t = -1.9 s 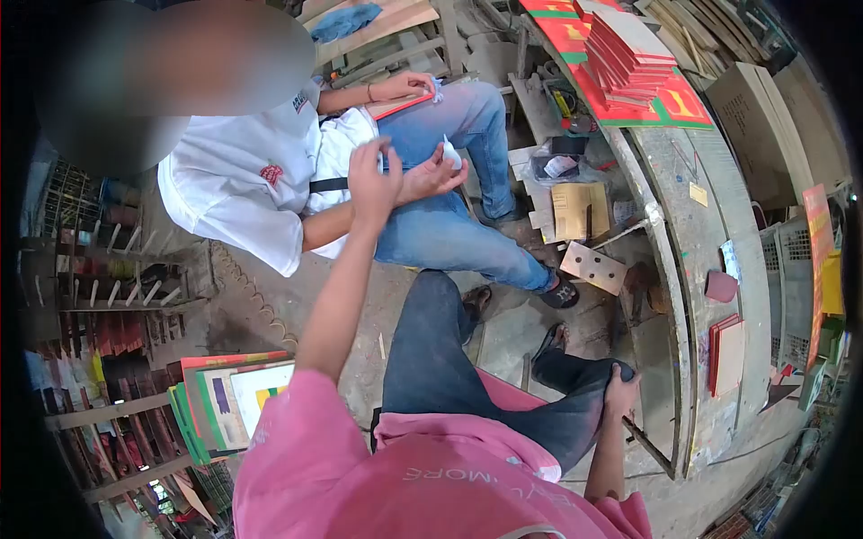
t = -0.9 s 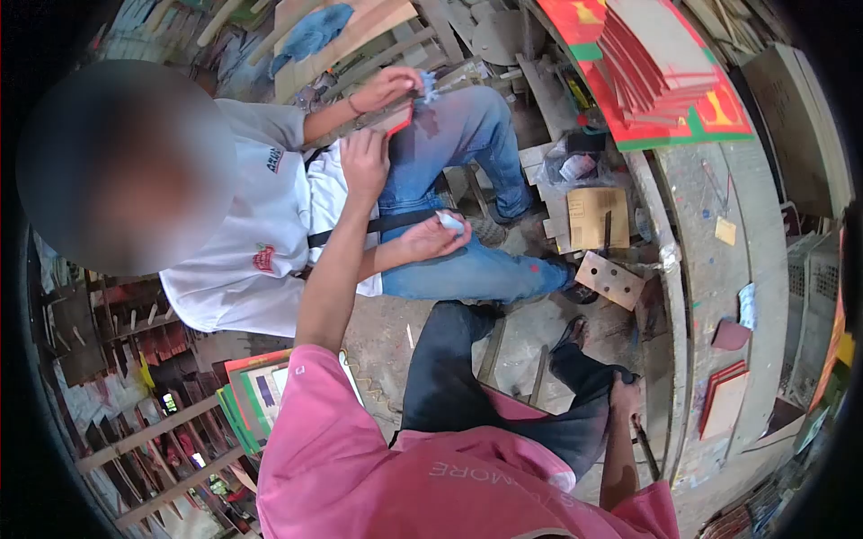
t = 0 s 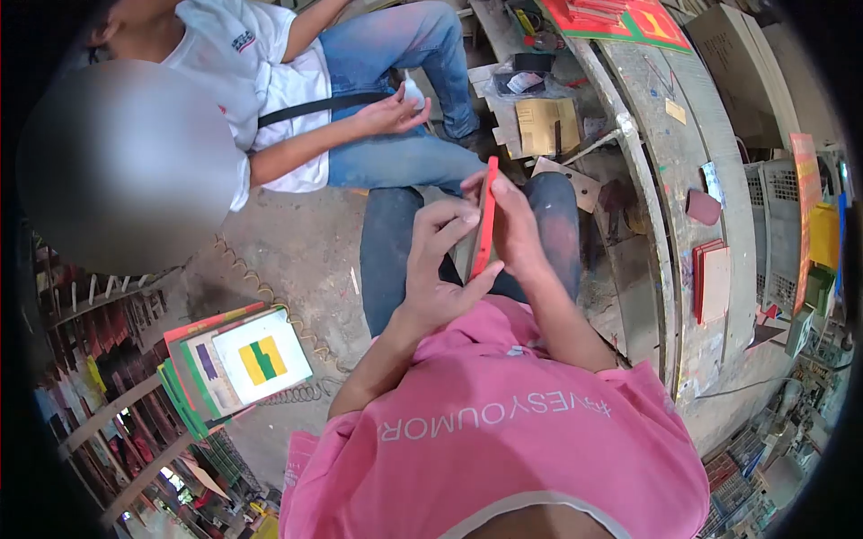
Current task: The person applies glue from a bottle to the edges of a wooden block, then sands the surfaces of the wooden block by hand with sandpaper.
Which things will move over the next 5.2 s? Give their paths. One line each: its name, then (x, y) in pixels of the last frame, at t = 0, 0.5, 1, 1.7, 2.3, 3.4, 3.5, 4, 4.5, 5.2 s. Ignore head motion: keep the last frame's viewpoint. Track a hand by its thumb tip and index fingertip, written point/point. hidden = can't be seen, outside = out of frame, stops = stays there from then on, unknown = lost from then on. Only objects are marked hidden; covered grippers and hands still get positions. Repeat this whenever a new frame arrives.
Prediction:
red-edged wooden block: (479, 222) (406, 279) (383, 280) (373, 319) (377, 317) (407, 321) (416, 314) (442, 311) (465, 299) (470, 294)
small white glue bottle: (413, 93) (413, 93) (413, 93) (413, 93) (424, 126) (503, 314) (511, 314) (522, 335) (544, 310) (539, 314)
left hand: (497, 263)/(473, 221) (442, 304)/(406, 286) (410, 309)/(378, 287) (406, 327)/(374, 296) (413, 322)/(388, 279) (414, 310)/(398, 271) (426, 321)/(408, 289) (478, 317)/(404, 281) (496, 314)/(428, 260) (489, 291)/(450, 239)
right hand: (492, 180)/(468, 183) (427, 220)/(389, 227) (404, 215)/(369, 218) (398, 260)/(399, 267) (415, 138)/(423, 121) (463, 313)/(492, 305) (466, 310)/(499, 304) (486, 323)/(517, 325) (522, 324)/(544, 293) (542, 318)/(547, 304)

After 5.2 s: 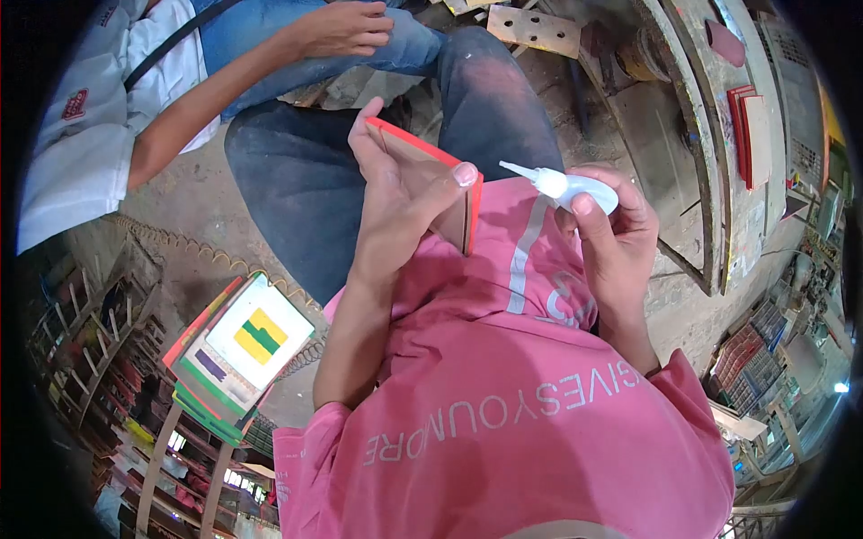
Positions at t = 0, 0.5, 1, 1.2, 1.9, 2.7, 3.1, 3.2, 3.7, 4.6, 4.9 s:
red-edged wooden block: (429, 182) (420, 192) (527, 150) (554, 180) (526, 157) (563, 184) (561, 165) (554, 161) (562, 190) stops
small white glue bottle: (572, 190) (569, 193) (672, 146) (646, 145) (622, 193) (668, 188) (665, 162) (658, 156) (615, 177) (621, 181) (631, 189)
left hand: (463, 169)/(379, 109) (475, 205)/(384, 122) (554, 160)/(596, 62) (565, 179)/(598, 59) (453, 161)/(499, 129) (506, 206)/(523, 197) (499, 200)/(514, 187) (503, 196)/(518, 187) (523, 216)/(547, 216) (527, 214)/(553, 220) (530, 212)/(559, 222)
right hand: (572, 197)/(572, 171) (582, 203)/(573, 186) (622, 132)/(610, 117) (598, 139)/(602, 121) (584, 186)/(589, 188) (632, 188)/(629, 190) (678, 166)/(662, 147) (667, 158)/(652, 146) (625, 188)/(609, 159) (619, 215)/(616, 168) (623, 231)/(622, 176)

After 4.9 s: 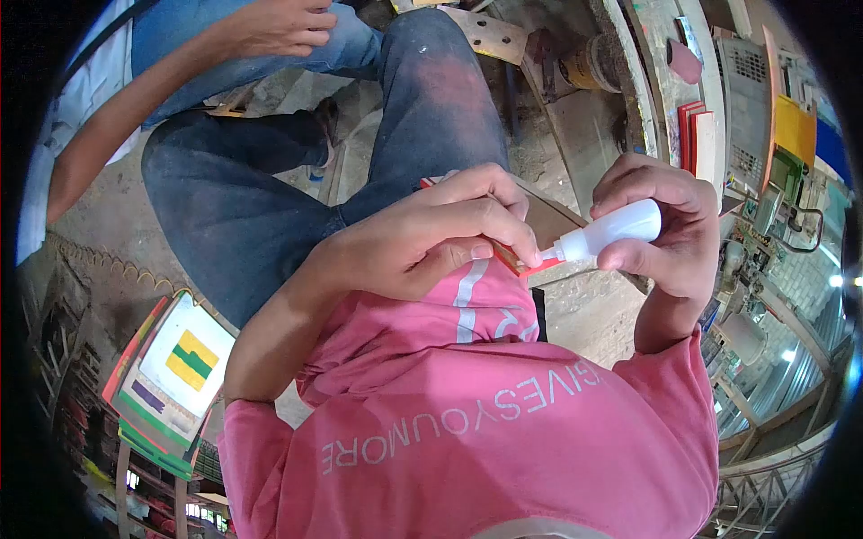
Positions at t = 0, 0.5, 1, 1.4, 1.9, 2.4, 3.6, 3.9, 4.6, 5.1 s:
red-edged wooden block: (529, 226) (529, 227) (527, 226) (527, 227) (527, 227) (525, 226) (526, 230) (528, 234) (546, 238) (555, 241)
small white glue bottle: (608, 232) (613, 238) (613, 243) (613, 245) (613, 246) (609, 249) (609, 260) (612, 261) (548, 11) outside
right hand: (594, 270)/(596, 214) (596, 282)/(602, 218) (596, 289)/(605, 223) (596, 287)/(605, 226) (594, 287)/(608, 226) (592, 293)/(604, 229) (589, 297)/(607, 236) (591, 292)/(607, 243) (562, 20)/outside outside

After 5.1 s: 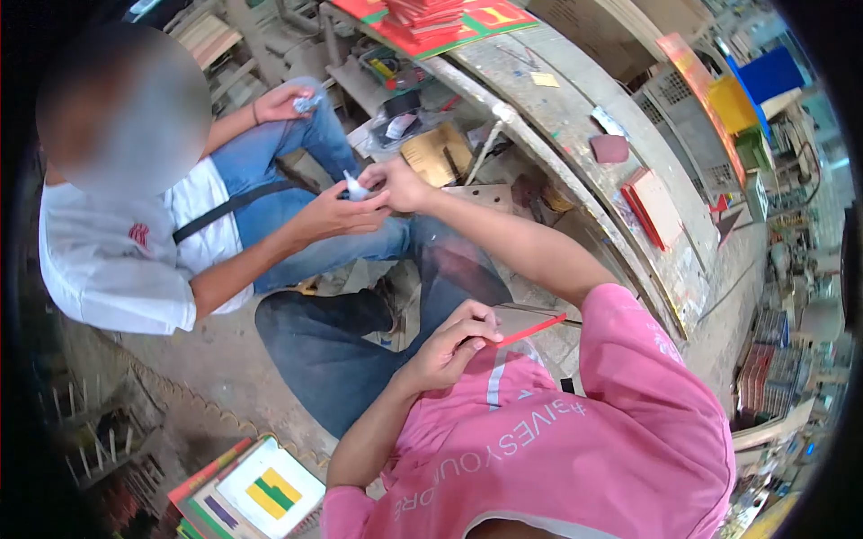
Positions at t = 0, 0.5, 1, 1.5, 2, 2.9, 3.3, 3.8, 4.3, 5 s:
red-edged wooden block: (519, 325) (521, 313) (520, 304) (514, 290) (512, 292) (508, 288) (509, 299) (521, 320) stops
small white glue bottle: (356, 189) (323, 96) (323, 96) (323, 96) (323, 96) (323, 96) hidden hidden hidden hidden
thin red-stained pin: (518, 54) (518, 54) (533, 53) (519, 41) (499, 26) hidden hidden hidden hidden hidden
left hand: (483, 343)/(498, 337) (485, 331)/(495, 323) (483, 324)/(492, 312) (478, 308)/(485, 298) (478, 311)/(483, 301) (476, 307)/(484, 296) (503, 308)/(506, 280) (524, 326)/(521, 265) (512, 307)/(518, 271) (515, 315)/(519, 284)
right hand: (372, 200)/(361, 189) (469, 183)/(458, 178) (535, 62)/(541, 62) (535, 56)/(537, 53) (505, 23)/(504, 22) (520, 184)/(512, 164) (521, 306)/(521, 289) (517, 313)/(500, 266) (522, 302)/(510, 260) (527, 300)/(512, 263)

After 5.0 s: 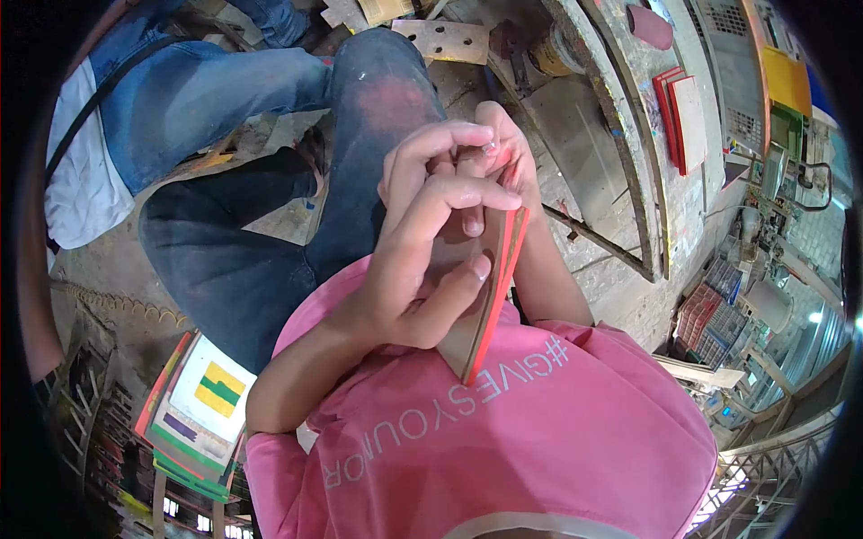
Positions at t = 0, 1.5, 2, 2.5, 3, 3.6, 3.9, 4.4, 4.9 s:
red-edged wooden block: (483, 269) (427, 191) (422, 197) (440, 197) (443, 197) (425, 198) stops
left hand: (477, 254)/(496, 191) (414, 192)/(412, 172) (402, 208)/(404, 186) (397, 211)/(398, 189) (392, 213)/(393, 192) (392, 227)/(391, 201) (392, 226)/(391, 201) (400, 233)/(401, 206) (404, 237)/(403, 213)
right hand: (504, 219)/(484, 140) (454, 207)/(471, 181) (443, 208)/(461, 191) (460, 206)/(474, 183) stops

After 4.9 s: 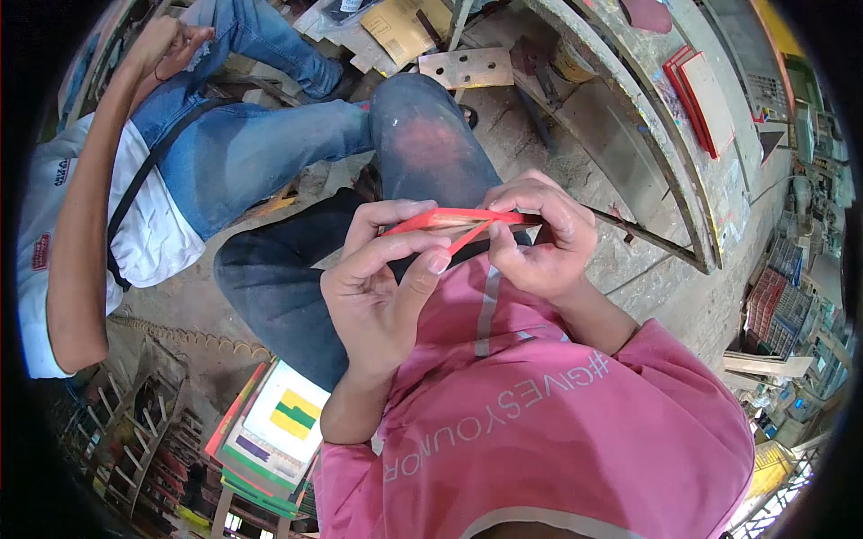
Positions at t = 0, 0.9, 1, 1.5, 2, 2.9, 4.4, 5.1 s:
red-edged wooden block: (456, 224) (458, 235) (457, 241) (446, 174) (436, 172) (398, 181) (416, 169) (417, 174)
left hand: (445, 258)/(441, 238) (459, 282)/(446, 251) (473, 293)/(460, 263) (453, 198)/(444, 167) (433, 174)/(424, 144) (398, 173)/(395, 146) stops
right hand: (492, 224)/(498, 207) (495, 239)/(502, 213) (498, 242)/(507, 216) (491, 193)/(498, 156) (537, 133)/(524, 118) (222, 25)/(219, 2) (238, 33)/(240, 2) (212, 16)/(220, 2)

